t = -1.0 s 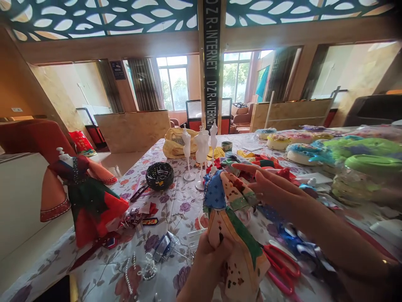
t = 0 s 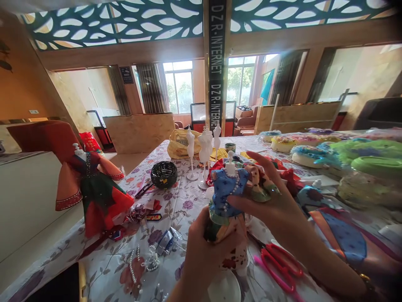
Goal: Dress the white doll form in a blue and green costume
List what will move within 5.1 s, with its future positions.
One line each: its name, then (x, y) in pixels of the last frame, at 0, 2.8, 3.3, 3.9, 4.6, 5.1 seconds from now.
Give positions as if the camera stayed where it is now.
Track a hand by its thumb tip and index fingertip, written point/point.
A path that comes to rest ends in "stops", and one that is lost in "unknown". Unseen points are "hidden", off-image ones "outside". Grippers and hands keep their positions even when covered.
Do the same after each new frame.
doll form in blue and green costume: (227, 221) hidden (216, 266) (231, 256) (215, 241) (214, 226)
right hand: (231, 196)/(246, 154) (229, 203)/(224, 212) (221, 228)/(215, 200) (231, 210)/(241, 175) (248, 190)/(245, 194) (240, 189)/(233, 192)

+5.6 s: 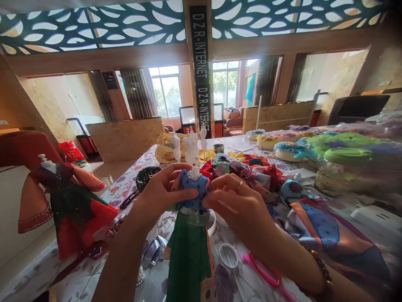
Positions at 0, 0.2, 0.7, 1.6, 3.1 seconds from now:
doll form in blue and green costume: (191, 226) (191, 226) (194, 227) (200, 229) (212, 236)
left hand: (200, 192)/(192, 169) (199, 193)/(191, 169) (206, 196)/(195, 170) (213, 203)/(201, 171) (219, 214)/(225, 189)
right hand: (209, 197)/(201, 206) (211, 193)/(206, 197) (212, 187)/(213, 194) (215, 185)/(216, 195) (222, 186)/(226, 204)

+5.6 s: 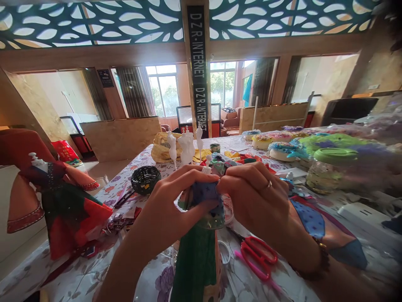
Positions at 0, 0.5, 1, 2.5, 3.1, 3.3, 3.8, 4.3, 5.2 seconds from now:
doll form in blue and green costume: (201, 232) (204, 232) (204, 231) (212, 232) (216, 233) (216, 234) (217, 237) (219, 240) (218, 240)
left hand: (212, 201)/(219, 183) (211, 206)/(219, 185) (215, 205)/(220, 182) (218, 206)/(221, 184) (214, 202)/(216, 196) (215, 205)/(221, 211) (220, 215)/(222, 221) (222, 226)/(222, 234) (220, 226)/(220, 239)
right hand: (231, 180)/(220, 191) (232, 181)/(224, 190) (228, 183)/(221, 192) (235, 180)/(227, 189) (230, 181)/(223, 189) (230, 179)/(223, 189) (234, 183)/(226, 194) (238, 180)/(231, 191) (239, 182)/(232, 196)

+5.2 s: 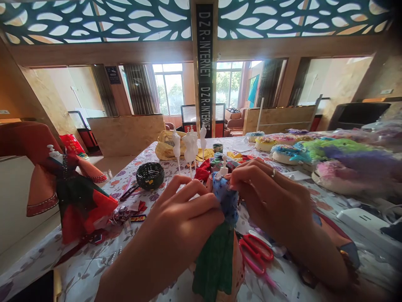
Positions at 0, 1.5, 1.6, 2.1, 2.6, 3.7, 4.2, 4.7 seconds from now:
left hand: (221, 218)/(221, 229) (227, 221)/(222, 234) (226, 222)/(222, 233) (222, 221)/(224, 232) (228, 224)/(224, 233) stops
right hand: (241, 180)/(234, 192) (242, 179)/(236, 189) (240, 179)/(235, 187) (239, 193)/(228, 200) (242, 180)/(240, 192) (243, 180)/(239, 193) (239, 184)/(232, 198) (242, 181)/(239, 193)

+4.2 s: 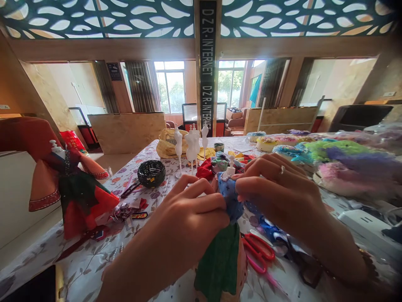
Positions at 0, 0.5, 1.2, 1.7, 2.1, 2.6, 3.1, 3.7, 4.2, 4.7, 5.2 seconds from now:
doll form in blue and green costume: (224, 229) (224, 230) (222, 231) (221, 231) (220, 230) (226, 232) (235, 243) (234, 247) (231, 239) (229, 238) (228, 237)
left hand: (229, 220)/(228, 229) (232, 220)/(229, 231) (228, 220)/(226, 232) (229, 221)/(228, 234) (223, 215)/(223, 229) (234, 215)/(227, 221) (230, 220)/(235, 218) (231, 236)/(238, 225) (228, 227)/(236, 221) (229, 225)/(238, 223) (229, 230)/(241, 228)
right hand: (245, 183)/(238, 196) (247, 179)/(244, 192) (241, 183)/(239, 197) (242, 178)/(237, 191) (238, 183)/(234, 191) (232, 184)/(231, 190) (237, 183)/(233, 195) (235, 183)/(231, 192) (235, 178)/(234, 187) (241, 177)/(235, 191) (251, 172)/(243, 182)

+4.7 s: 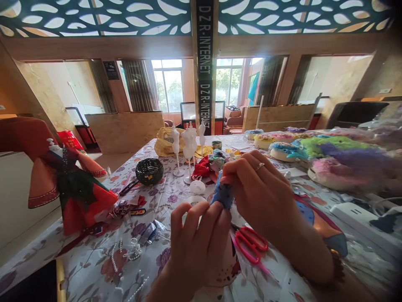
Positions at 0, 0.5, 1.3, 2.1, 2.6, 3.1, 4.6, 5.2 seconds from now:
doll form in blue and green costume: (219, 226) (217, 225) (210, 227) (201, 225) (190, 230) (185, 230) (199, 231) (198, 232)
left hand: (219, 215)/(228, 214) (219, 220)/(231, 218) (228, 206)/(200, 168) (218, 202)/(182, 170) (198, 206)/(166, 171) (192, 207)/(167, 165) (205, 225)/(210, 233) (201, 225)/(207, 229)
right hand: (230, 170)/(225, 183) (239, 164)/(231, 174) (250, 154)/(241, 166) (214, 209)/(220, 191) (212, 217)/(216, 210) (208, 218)/(215, 227) (230, 212)/(227, 223) (242, 204)/(227, 207)

